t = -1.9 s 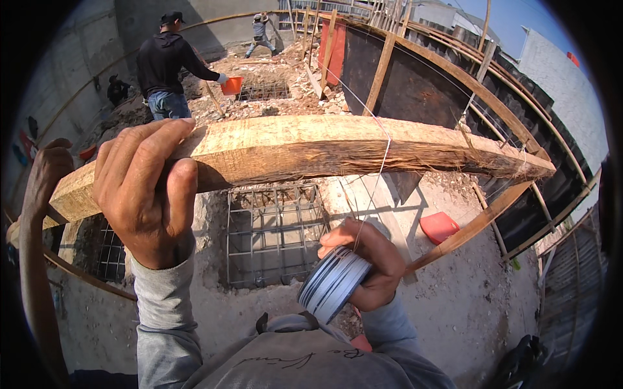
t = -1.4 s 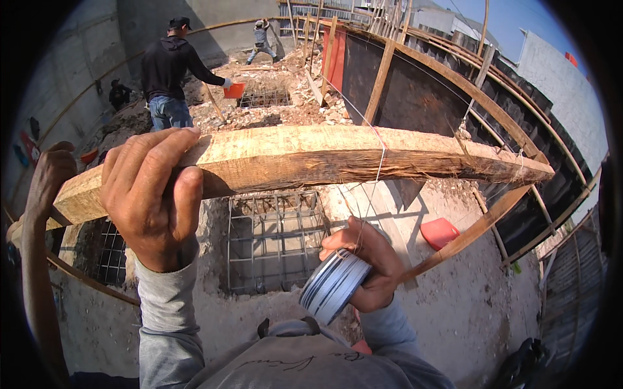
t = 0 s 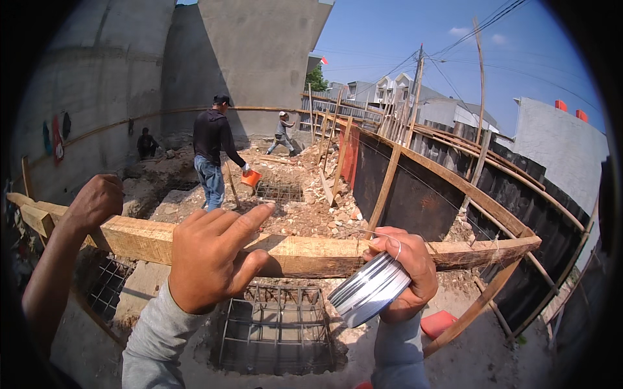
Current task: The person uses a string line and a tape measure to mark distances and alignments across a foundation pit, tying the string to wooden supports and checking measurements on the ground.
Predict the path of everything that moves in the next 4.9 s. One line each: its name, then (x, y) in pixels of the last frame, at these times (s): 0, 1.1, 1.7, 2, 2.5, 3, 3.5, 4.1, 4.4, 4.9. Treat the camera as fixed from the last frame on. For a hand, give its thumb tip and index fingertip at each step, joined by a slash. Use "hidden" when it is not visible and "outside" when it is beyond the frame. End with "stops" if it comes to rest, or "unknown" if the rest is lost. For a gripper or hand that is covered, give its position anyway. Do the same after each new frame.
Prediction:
spool of white string: (370, 290) (360, 286) (356, 287) (357, 288) (359, 291) (356, 293) stops
left hand: (268, 245)/(267, 208) (267, 165)/(283, 135) (270, 177)/(290, 147) (274, 179)/(292, 148) (277, 176)/(297, 145) (287, 220)/(278, 157) (242, 247)/(218, 214) stops
right hand: (370, 266)/(389, 237) (348, 290)/(373, 224) (352, 295)/(370, 223) (350, 293)/(372, 223) (354, 293)/(374, 226) (352, 298)/(368, 222) (346, 303)/(369, 223) (350, 296)/(374, 221) stops

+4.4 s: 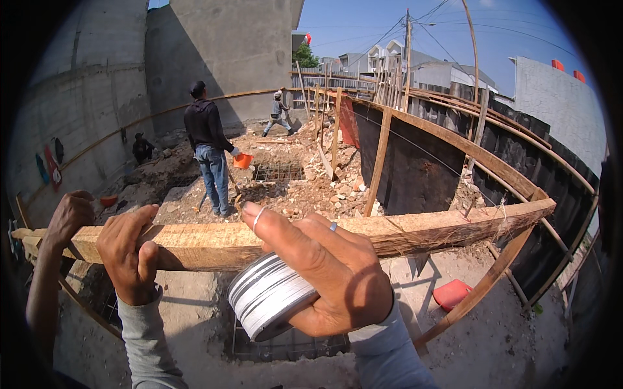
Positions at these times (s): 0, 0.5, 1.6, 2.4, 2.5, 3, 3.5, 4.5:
spool of white string: (272, 296) (271, 298) (266, 299) (307, 371) (313, 381) (312, 377) (306, 383) outside
left hand: (153, 241)/(148, 212) (154, 243)/(148, 212) (152, 241)/(144, 209) (157, 236)/(149, 209) (159, 235)/(151, 207) (155, 231)/(149, 205) (150, 228)/(147, 203) (157, 211)/(161, 194)
right hand: (285, 292)/(263, 196) (288, 296)/(261, 201) (279, 287)/(258, 197) (305, 351)/(288, 322) (311, 363)/(298, 339) (311, 373)/(305, 336) (308, 379)/(302, 344) (288, 387)/(301, 352)

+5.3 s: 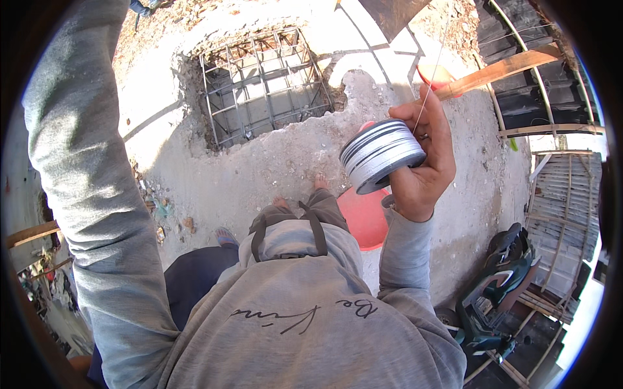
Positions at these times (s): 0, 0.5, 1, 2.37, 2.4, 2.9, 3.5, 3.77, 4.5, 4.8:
spool of white string: (382, 156) (355, 147) (334, 133) (334, 166) (333, 166) (340, 165) (353, 172) (356, 163) (370, 154) (355, 167)
right hand: (395, 149)/(423, 90) (367, 142)/(380, 82) (344, 126)/(345, 67) (340, 161)/(344, 106) (340, 162)/(344, 106) (349, 166)/(354, 115) (357, 171)/(365, 128) (360, 162)/(370, 121) (378, 152)/(390, 112) (361, 168)/(363, 129)

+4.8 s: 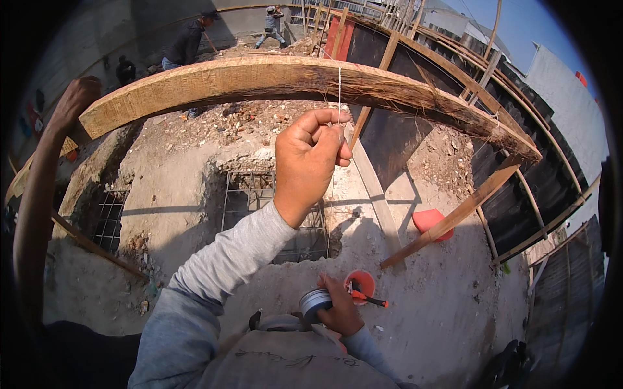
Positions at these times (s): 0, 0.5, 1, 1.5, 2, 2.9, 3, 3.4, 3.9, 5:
spool of white string: (315, 304) (311, 317) (314, 324) (316, 341) (328, 347) (324, 343) (317, 343) (304, 347) (312, 295) hidden
hatchet with orange and black handle: (369, 299) (369, 299) (369, 299) (369, 299) (369, 299) (369, 299) (369, 299) (369, 299) (369, 299) (378, 309)
left hand: (336, 127)/(345, 120) (309, 132)/(317, 127) (305, 167)/(312, 165) (316, 229)/(323, 230) (391, 118)/(402, 113) (313, 263)/(320, 255) (311, 302)/(315, 295) (302, 339)/(302, 337) (285, 354)/(288, 356) (321, 359)/(323, 368)
right hand: (319, 305)/(322, 276) (312, 320)/(312, 304) (312, 325)/(316, 313) (310, 340)/(317, 333) (320, 347)/(325, 340) (317, 348)/(323, 335) (310, 348)/(317, 334) (298, 357)/(301, 338) (367, 305)/(365, 304) (351, 294)/(354, 295)

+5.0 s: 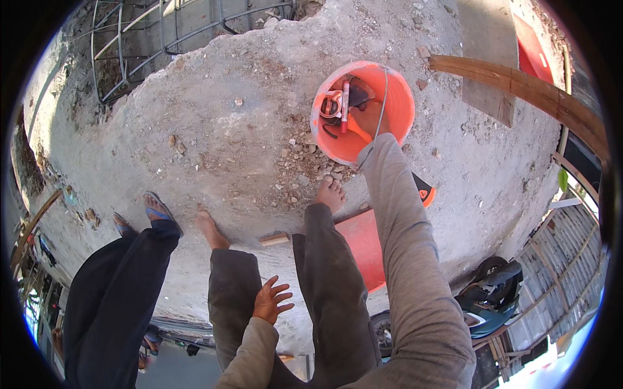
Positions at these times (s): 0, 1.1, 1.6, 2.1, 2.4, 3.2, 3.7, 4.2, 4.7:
hatchet with orange and black handle: (407, 175) (422, 160) (412, 185) stops
wooden string winder: (368, 101) (368, 101) (410, 143) (460, 210) (535, 251) hidden hidden hidden hidden
blue plumb bob: (373, 120) (373, 120) (406, 138) (447, 165) (513, 178) hidden hidden hidden hidden
left hand: (266, 281)/(276, 277) (273, 231)/(272, 223) (255, 255)/(253, 249) (206, 293)/(202, 275) (189, 292)/(186, 261) (164, 1)/(179, 1) unknown
right hand: (351, 110)/(358, 109) (393, 168)/(402, 159) (359, 103)/(365, 100) (447, 200)/(439, 187) (500, 241)/(492, 230) (568, 69)/(563, 64) unknown

